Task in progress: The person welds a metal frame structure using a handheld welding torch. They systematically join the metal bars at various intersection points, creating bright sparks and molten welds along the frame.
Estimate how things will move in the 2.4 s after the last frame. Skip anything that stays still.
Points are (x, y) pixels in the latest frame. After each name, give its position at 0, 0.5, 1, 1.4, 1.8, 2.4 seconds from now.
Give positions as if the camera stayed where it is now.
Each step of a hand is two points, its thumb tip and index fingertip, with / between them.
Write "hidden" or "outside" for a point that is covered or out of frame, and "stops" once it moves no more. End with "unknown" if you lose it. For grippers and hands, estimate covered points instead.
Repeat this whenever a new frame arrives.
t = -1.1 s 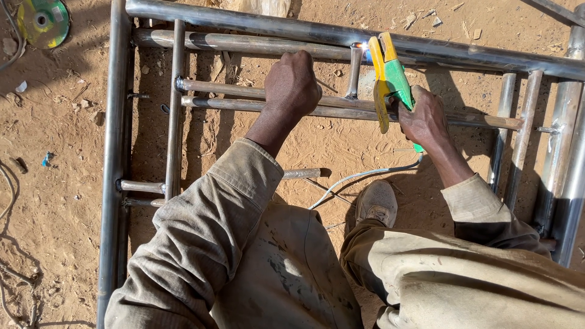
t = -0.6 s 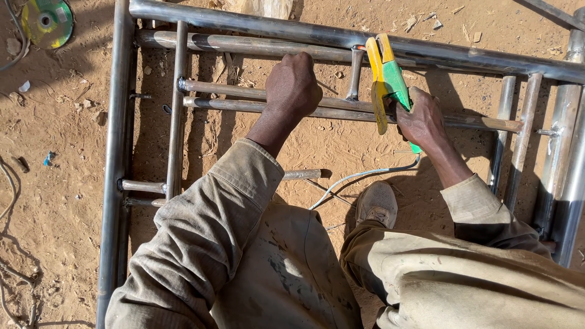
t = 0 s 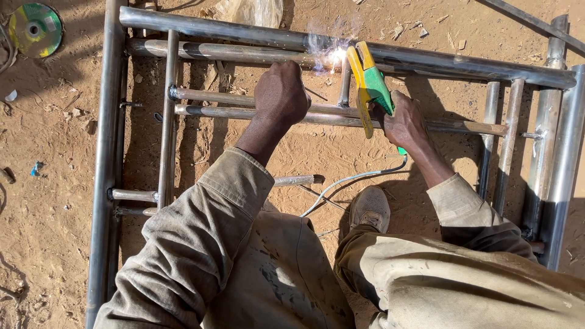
right hand: (376, 108)/(393, 112) (387, 106)/(398, 115) (378, 104)/(393, 117) (384, 103)/(398, 116) (378, 103)/(393, 117) (374, 104)/(391, 116)

